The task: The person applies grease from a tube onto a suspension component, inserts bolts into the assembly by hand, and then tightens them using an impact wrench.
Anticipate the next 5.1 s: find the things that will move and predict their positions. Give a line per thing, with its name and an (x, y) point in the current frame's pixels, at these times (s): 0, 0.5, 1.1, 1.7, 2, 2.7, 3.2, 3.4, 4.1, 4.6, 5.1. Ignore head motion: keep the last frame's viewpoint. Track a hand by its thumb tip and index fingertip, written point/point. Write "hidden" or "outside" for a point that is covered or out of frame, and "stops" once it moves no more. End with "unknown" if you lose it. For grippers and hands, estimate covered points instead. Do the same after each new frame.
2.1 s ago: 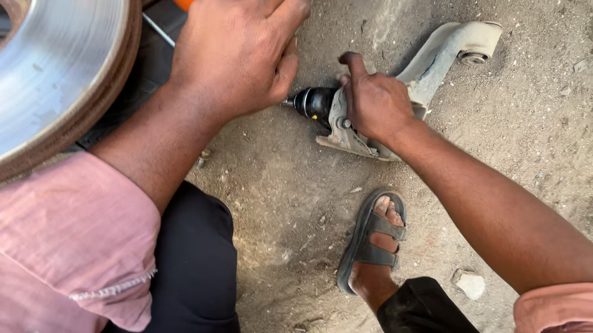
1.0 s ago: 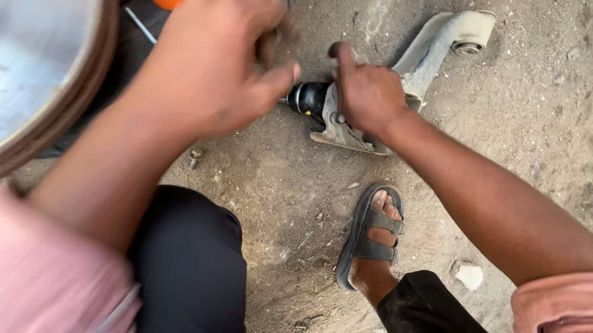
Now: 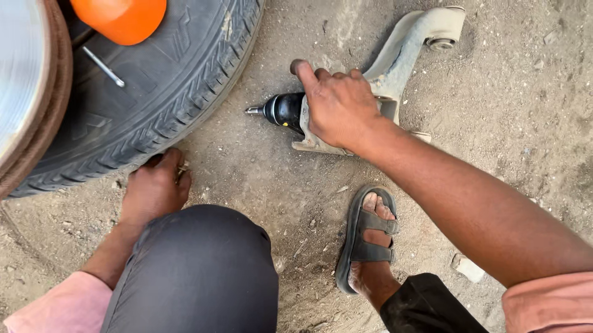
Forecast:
grey suspension control arm with ball joint: (382, 93) (387, 93) (482, 107) stops
short hex bolt with washer: (183, 169) (284, 150) (404, 57) (411, 34) (499, 96) outside (571, 100) (546, 90) (476, 71) (467, 68) (467, 49)
left hand: (191, 175)/(181, 153) (271, 161)/(270, 143) (373, 58)/(375, 23) (373, 40)/(381, 25) (418, 90)/(431, 74) (483, 144)/(493, 135) (462, 102)/(463, 76) (457, 96)/(462, 73) (418, 84)/(409, 71) (412, 82)/(404, 69) (414, 66)/(402, 57)
right hand: (325, 98)/(304, 65) (312, 93)/(315, 69) (455, 86)/(422, 36) (443, 114)/(416, 31) (455, 90)/(484, 24) (516, 122)/(571, 55) outside (509, 133)/outside (484, 33)/outside (486, 35)/outside (462, 70)/outside

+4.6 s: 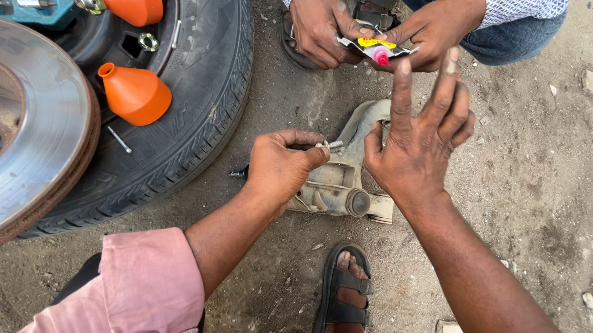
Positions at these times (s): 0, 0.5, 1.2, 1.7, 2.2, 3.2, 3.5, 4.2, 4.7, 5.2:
short hex bolt with washer: (329, 146) (330, 137) (339, 133) (343, 132) (346, 146) (332, 146) (329, 151) (333, 160) (328, 149) (326, 145)
left hand: (328, 154)/(326, 145) (329, 143)/(324, 137) (335, 138)/(331, 133) (338, 139)/(335, 132) (338, 158)/(337, 147) (320, 169)/(320, 163) (315, 176)/(322, 164) (317, 166)/(320, 155) (320, 145)/(315, 149) (312, 141)/(310, 146)
right hand: (387, 123)/(402, 77) (370, 146)/(406, 93) (358, 167)/(396, 102) (342, 181)/(366, 138) (347, 181)/(357, 133) (326, 215)/(340, 155) (335, 203)/(345, 143) (341, 203)/(342, 158) (336, 193)/(338, 143) (318, 201)/(342, 143)

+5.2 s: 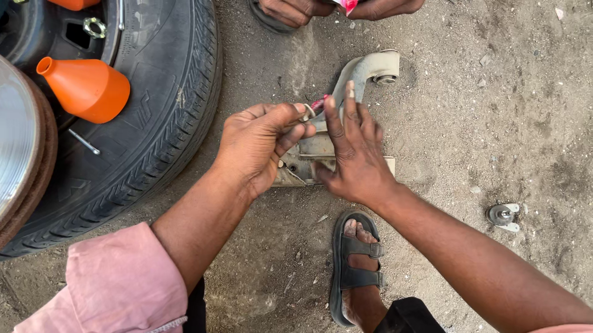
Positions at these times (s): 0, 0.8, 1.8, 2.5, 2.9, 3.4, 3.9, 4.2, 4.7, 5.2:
grey suspension control arm with ball joint: (322, 142) (322, 142) (322, 142) (335, 140) (356, 141) (352, 132) (345, 125) (346, 124) (324, 136) (316, 138)
short hex bolt with washer: (312, 108) (308, 112) (308, 109) (299, 152) (300, 156) (300, 161) (301, 167) stops
left hand: (296, 106)/(295, 112) (305, 116)/(302, 111) (302, 110)/(299, 112) (290, 156)/(301, 149) (295, 170)/(303, 166) (285, 151)/(302, 147) (272, 143)/(278, 129) (271, 146)/(275, 132) (269, 152)/(272, 140) (268, 154)/(270, 141)
right hand: (316, 170)/(329, 103) (326, 164)/(314, 111) (326, 155)/(335, 89) (344, 155)/(351, 99) (353, 153)/(372, 102) (331, 163)/(331, 129) (307, 175)/(297, 139) (306, 173)/(300, 139) (308, 176)/(294, 150) (305, 177)/(297, 155)

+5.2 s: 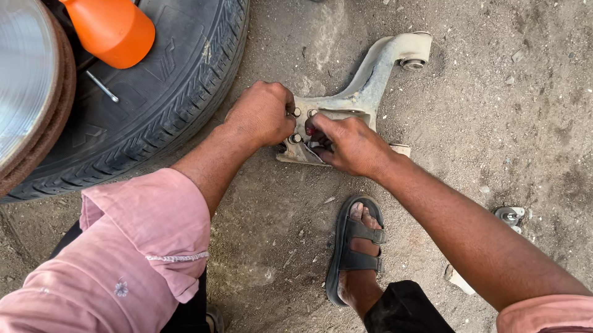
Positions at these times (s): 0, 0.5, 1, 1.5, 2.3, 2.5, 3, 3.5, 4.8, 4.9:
left hand: (285, 125)/(288, 112) (279, 126)/(284, 110) (278, 126)/(282, 111) (276, 127)/(280, 112) (277, 130)/(281, 114) (279, 129)/(284, 113) (284, 133)/(289, 115) (285, 110)/(275, 100) (233, 62)/(229, 48) (232, 61)/(229, 49)
right hand: (320, 154)/(315, 130) (320, 153)/(308, 124) (321, 154)/(317, 128) (324, 156)/(310, 137) (322, 149)/(309, 118) (318, 152)/(304, 114) (316, 152)/(303, 114) (317, 150)/(313, 114) (328, 147)/(321, 110) (326, 146)/(319, 111)

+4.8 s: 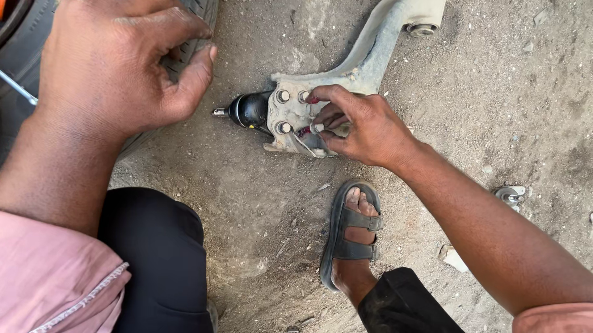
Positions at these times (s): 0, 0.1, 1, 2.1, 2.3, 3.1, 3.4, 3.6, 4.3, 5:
short hex bolt with washer: (313, 129) (312, 130) (362, 96) (351, 101) (337, 110) (308, 130) stops
left hand: (198, 52)/(191, 34) (197, 51)/(191, 34) (183, 62)/(182, 39) (186, 73)/(180, 35) (202, 62)/(199, 24) (195, 61)/(192, 14) (191, 66)/(189, 16) stops
right hand: (322, 142)/(314, 100) (320, 141)/(312, 101) (364, 107)/(383, 60) (356, 117)/(375, 79) (340, 124)/(352, 87) (310, 139)/(324, 104) (308, 144)/(316, 106) (309, 144)/(307, 107) (311, 143)/(312, 104) (307, 139)/(308, 112)

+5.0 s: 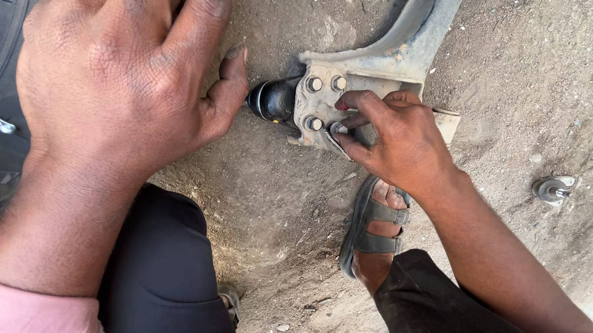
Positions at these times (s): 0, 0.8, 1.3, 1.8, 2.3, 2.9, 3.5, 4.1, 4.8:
short hex bolt with washer: (339, 130) (339, 130) (339, 129) (339, 130) (338, 128) (338, 128) (338, 130) (347, 120) hidden
left hand: (202, 66)/outside (205, 61)/outside (218, 55)/outside (226, 48)/outside (227, 48)/outside (226, 48)/outside (230, 47)/outside (245, 59)/(233, 5) (161, 87)/(149, 53)
right hand: (338, 139)/(344, 109) (338, 131)/(344, 100) (344, 141)/(331, 98) (345, 139)/(322, 113) (345, 140)/(331, 108) (344, 141)/(331, 106) (349, 140)/(332, 115) (378, 135)/(382, 82) outside

